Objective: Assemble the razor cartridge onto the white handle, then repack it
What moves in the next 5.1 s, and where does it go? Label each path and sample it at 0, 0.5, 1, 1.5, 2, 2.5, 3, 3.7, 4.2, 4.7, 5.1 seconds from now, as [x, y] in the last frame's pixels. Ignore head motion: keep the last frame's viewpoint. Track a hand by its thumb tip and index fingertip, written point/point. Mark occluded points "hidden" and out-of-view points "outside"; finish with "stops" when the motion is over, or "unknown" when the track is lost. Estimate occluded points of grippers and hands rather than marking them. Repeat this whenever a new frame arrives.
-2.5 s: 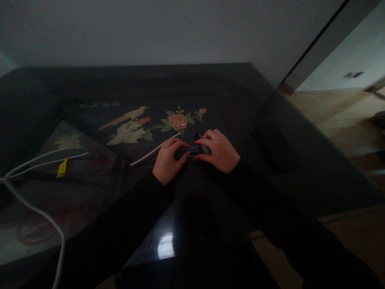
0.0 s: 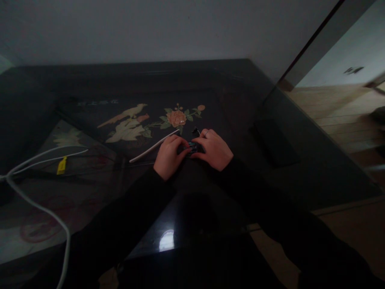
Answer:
white and black razor handle: [198, 135] [198, 135] [198, 135] [198, 135] [198, 135] [198, 135] [198, 135] [198, 140] [198, 125] [176, 139] [174, 145]
razor cartridge: [192, 149] [191, 148] [191, 146] [191, 146] [193, 150] [191, 153] [175, 156] [177, 156] [171, 153] [167, 153] [168, 155]
left hand: [189, 149]/[188, 148] [188, 146]/[186, 145] [192, 148]/[188, 147] [189, 142]/[192, 142] [189, 151]/[198, 147] [188, 153]/[199, 149] [180, 163]/[178, 150] [183, 164]/[181, 150] [177, 161]/[175, 146] [173, 164]/[170, 143] [176, 165]/[172, 144]
right hand: [190, 155]/[192, 144] [190, 153]/[190, 138] [189, 150]/[190, 145] [192, 150]/[191, 144] [194, 151]/[189, 145] [193, 154]/[188, 148] [202, 138]/[205, 137] [200, 141]/[205, 144] [203, 128]/[204, 132] [193, 151]/[190, 145] [191, 154]/[184, 151]

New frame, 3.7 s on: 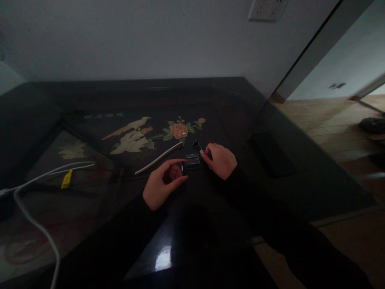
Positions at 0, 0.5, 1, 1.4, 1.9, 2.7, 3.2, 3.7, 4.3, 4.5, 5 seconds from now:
white and black razor handle: [202, 153] [207, 144] [195, 160] [193, 164] [192, 166] [193, 167] stops
razor cartridge: [182, 169] [177, 166] [173, 166] [174, 168] [175, 170] [176, 171] [176, 172] [176, 172] [176, 172] [178, 172] [180, 173]
left hand: [188, 176]/[185, 162] [183, 174]/[180, 159] [180, 176]/[177, 157] [182, 178]/[178, 158] [184, 180]/[179, 159] [185, 181]/[178, 162] [186, 180]/[178, 164] [185, 182]/[179, 163] [186, 182]/[179, 163] [187, 181]/[181, 163] [188, 183]/[182, 166]
right hand: [203, 153]/[207, 156] [206, 142]/[207, 146] [197, 165]/[195, 159] [196, 167]/[189, 164] [196, 168]/[189, 165] [196, 169]/[189, 166] [195, 170]/[189, 166] [195, 171]/[188, 167] [195, 171]/[188, 167] stops

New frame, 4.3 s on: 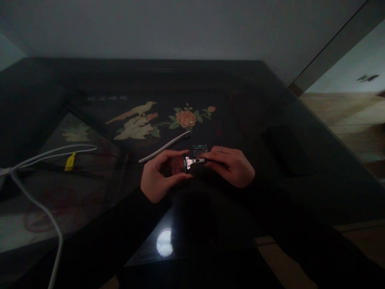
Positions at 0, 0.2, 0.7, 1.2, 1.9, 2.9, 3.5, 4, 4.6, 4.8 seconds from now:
razor cartridge: [184, 164] [186, 163] [188, 164] [188, 161] [188, 160] [186, 157] stops
left hand: [194, 175]/[188, 154] [195, 174]/[190, 154] [196, 176]/[190, 157] [195, 175]/[190, 152] [195, 172]/[190, 149] [193, 167]/[189, 147] [193, 167]/[189, 146] [191, 165]/[187, 145] stops
right hand: [205, 164]/[197, 159] [206, 162]/[199, 157] [206, 164]/[199, 157] [208, 162]/[200, 155] [206, 162]/[200, 154] [206, 160]/[200, 154] [206, 160]/[200, 154] [206, 160]/[198, 150] [204, 161]/[198, 155] [203, 161]/[199, 154]

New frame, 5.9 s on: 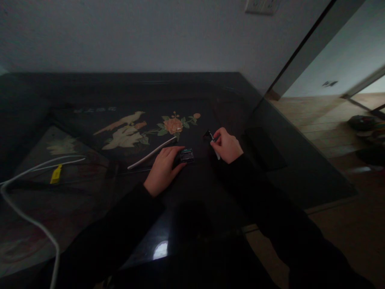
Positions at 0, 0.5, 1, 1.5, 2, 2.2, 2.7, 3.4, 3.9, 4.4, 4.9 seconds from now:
clear plastic cartridge case: [186, 155] [184, 159] [184, 159] [183, 162] [185, 171] stops
razor cartridge with green strip: [186, 151] [184, 155] [184, 155] [183, 158] [184, 166] [184, 166] [184, 166] [185, 165] [184, 166] [184, 162] [185, 161]
left hand: [185, 163]/[186, 150] [181, 167]/[184, 153] [182, 167]/[184, 153] [180, 169]/[184, 154] [182, 180]/[186, 164] [182, 172]/[183, 162] [179, 170]/[180, 165] [179, 169]/[180, 166] [179, 170]/[181, 167] [181, 164]/[181, 162] [180, 160]/[181, 160]
right hand: [213, 143]/[213, 138] [210, 144]/[208, 141] [208, 146]/[209, 143] [208, 147]/[210, 144] [190, 162]/[188, 162] [191, 162]/[189, 162] [189, 166]/[187, 164] [189, 166]/[187, 164] [188, 166]/[186, 166] [186, 162]/[187, 163] [188, 162]/[188, 162]

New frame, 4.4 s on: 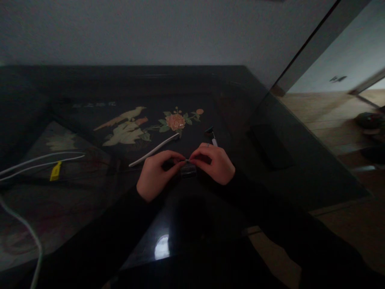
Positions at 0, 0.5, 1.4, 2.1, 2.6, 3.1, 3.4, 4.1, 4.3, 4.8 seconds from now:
razor cartridge with green strip: [187, 161] [188, 159] [190, 177] [188, 160] [188, 166] stops
left hand: [184, 162]/[184, 160] [183, 158]/[184, 158] [193, 171]/[188, 174] [182, 158]/[185, 157] [183, 167]/[184, 169] [183, 167]/[185, 165] [184, 168]/[187, 161] stops
right hand: [190, 160]/[191, 161] [191, 160]/[191, 160] [191, 173]/[187, 176] [193, 162]/[193, 163] [192, 164]/[192, 165] [191, 168]/[190, 168] [191, 167]/[191, 169] [191, 165]/[191, 159] [190, 167]/[191, 161] [190, 167]/[192, 162]

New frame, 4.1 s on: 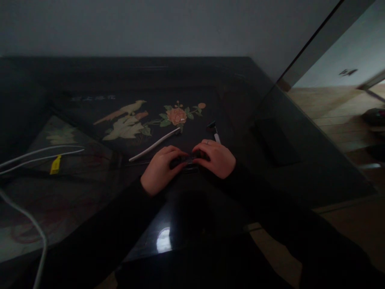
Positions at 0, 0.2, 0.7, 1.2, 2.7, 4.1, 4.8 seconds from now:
clear plastic cartridge case: [190, 164] [190, 164] [191, 164] [190, 164] [189, 159] [238, 138] [237, 139]
razor cartridge with green strip: [190, 160] [190, 160] [191, 160] [190, 160] [189, 155] [236, 136] [235, 136]
right hand: [193, 160]/[192, 154] [191, 162]/[193, 156] [191, 162]/[194, 157] [191, 162]/[193, 157] [190, 168]/[188, 150] [237, 146]/[234, 133] [237, 147]/[232, 134]

